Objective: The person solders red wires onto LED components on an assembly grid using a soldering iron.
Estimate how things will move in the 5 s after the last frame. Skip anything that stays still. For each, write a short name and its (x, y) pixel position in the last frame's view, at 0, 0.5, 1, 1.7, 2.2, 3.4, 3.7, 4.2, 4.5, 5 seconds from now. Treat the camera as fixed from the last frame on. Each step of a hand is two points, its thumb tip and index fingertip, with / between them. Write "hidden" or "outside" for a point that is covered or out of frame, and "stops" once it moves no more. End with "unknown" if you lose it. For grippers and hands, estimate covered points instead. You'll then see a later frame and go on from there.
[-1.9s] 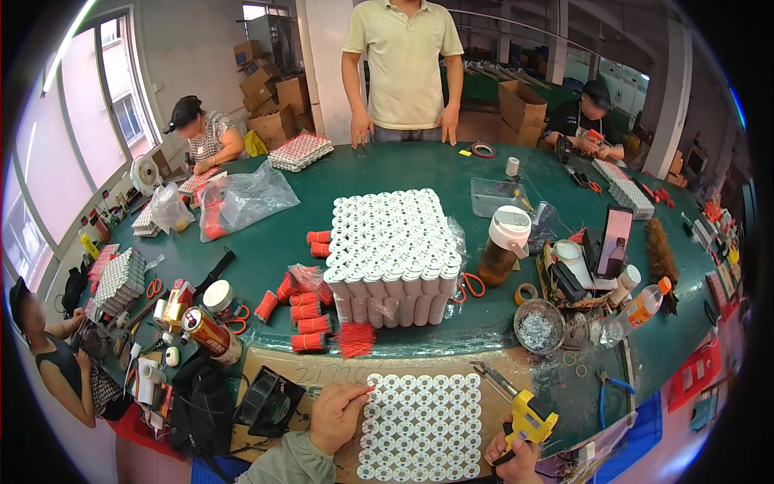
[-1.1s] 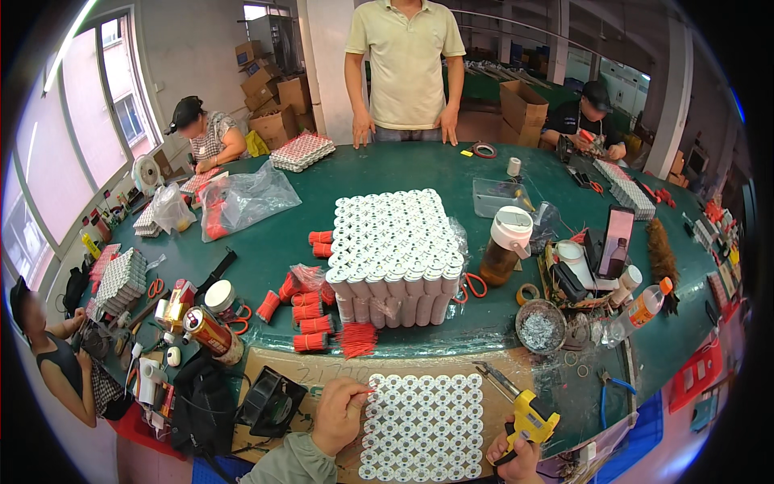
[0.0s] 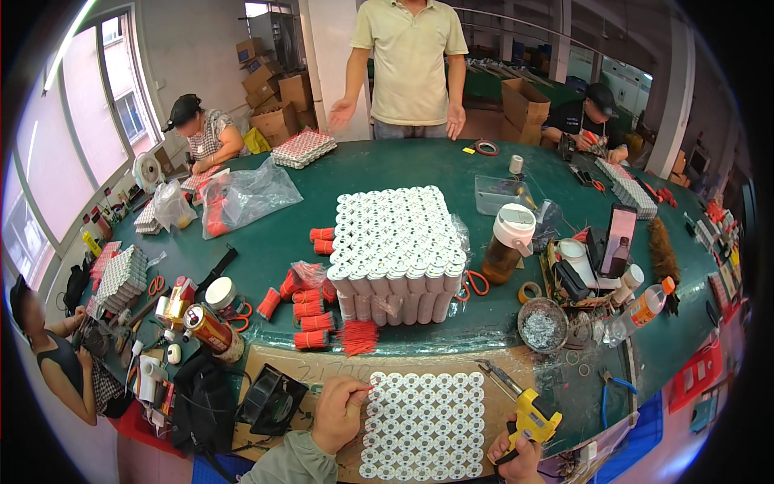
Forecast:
right hand: (517, 439)/(508, 426) (520, 436)/(509, 436) (521, 437)/(511, 446) (522, 437)/(512, 446) (521, 437)/(511, 445) (533, 433)/(522, 443) (539, 433)/(523, 439) (523, 433)/(513, 429) (523, 433)/(514, 444) (522, 433)/(514, 443)

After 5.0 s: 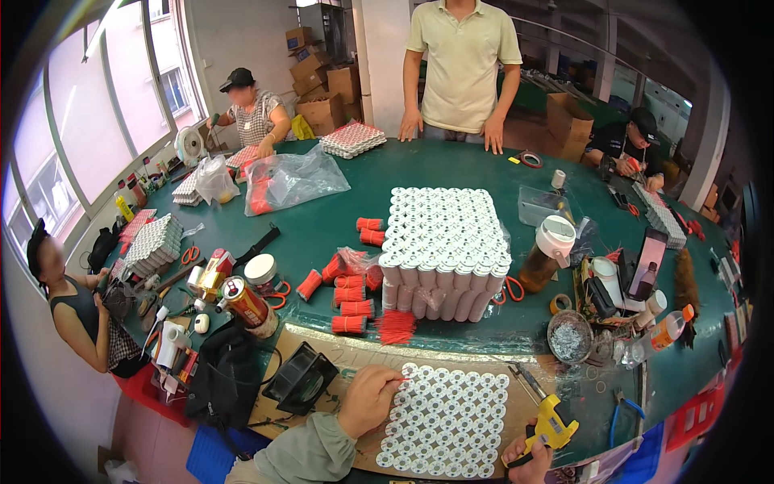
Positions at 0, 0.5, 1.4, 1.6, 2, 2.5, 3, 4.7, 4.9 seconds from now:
yellow soldering iron: (549, 421) (550, 421) (533, 438) (506, 459) outside outside outside (493, 454) (494, 453)
small bunch of red wires: (402, 379) (405, 379) (399, 424) (395, 434) (387, 456) (391, 455) (391, 455) (387, 443) (372, 447)
white panel of round LED boards: (446, 423) (446, 423) (446, 423) (446, 423) (446, 423) (446, 423) (446, 423) (439, 408) (438, 408)
left hand: (398, 385)/(398, 378) (397, 384)/(400, 378) (384, 426)/(391, 417) (380, 437)/(388, 428) (371, 461)/(382, 451) (375, 464)/(386, 450) (375, 464)/(387, 451) (370, 453)/(381, 440) (357, 453)/(367, 442)
right hand: (536, 440)/(526, 450) (539, 441)/(526, 450) (520, 474)/(513, 441) outside/(486, 474) outside outside outside outside/(466, 460) outside/(466, 456)

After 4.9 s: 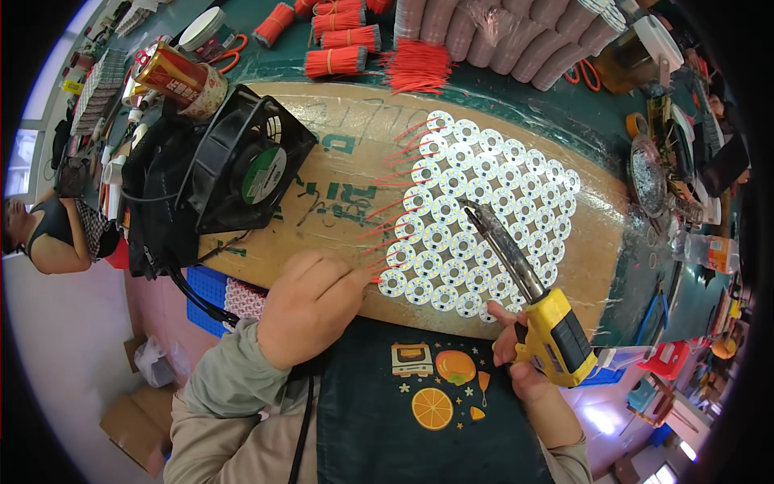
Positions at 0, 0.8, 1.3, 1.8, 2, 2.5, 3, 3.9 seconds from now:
yellow soldering iron: (548, 315) (500, 354) (494, 350) (493, 350) (500, 353) (510, 359) (500, 360) (499, 359)
small bunch of red wires: (374, 280) (395, 290) (393, 288) (392, 287) (393, 287) (396, 299) stops
left hand: (349, 289)/(365, 273) (368, 299)/(386, 282) (367, 299)/(382, 282) (367, 298)/(382, 282) (366, 299)/(383, 282) (367, 309)/(385, 293) stops
right hand: (506, 371)/(507, 307) (477, 400)/(483, 360) (471, 397)/(480, 364) (472, 391)/(480, 361) (476, 398)/(482, 364) (489, 405)/(490, 367) (480, 400)/(484, 362) (481, 402)/(485, 373)

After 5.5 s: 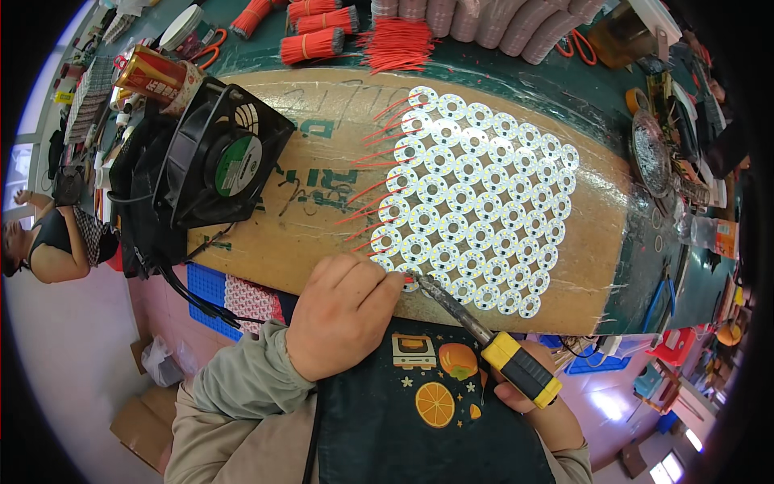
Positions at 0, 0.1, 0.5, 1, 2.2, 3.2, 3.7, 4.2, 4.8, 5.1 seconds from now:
yellow soldering iron: (502, 350) (502, 349) (514, 353) (519, 357) (504, 360) (523, 339) (506, 336) (502, 334) (502, 339) (498, 341)
small bunch of red wires: hidden (408, 280) (407, 279) (408, 289) (409, 288) (413, 250) stops
right hand: (483, 392)/(492, 361) (482, 392)/(490, 363) (492, 397)/(488, 364) (500, 400)/(495, 366) (485, 396)/(494, 368) (492, 396)/(494, 362) (490, 385)/(498, 372) (489, 378)/(499, 368) (489, 386)/(500, 369) (473, 380)/(487, 349)

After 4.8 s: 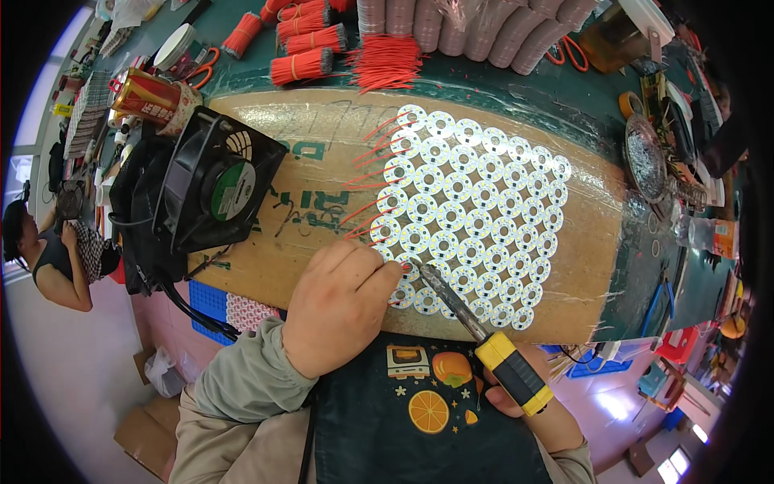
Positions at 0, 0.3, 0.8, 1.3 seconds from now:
right hand: (483, 397)/(496, 379) (470, 390)/(482, 360) (488, 398)/(499, 381) (495, 400)/(507, 383)

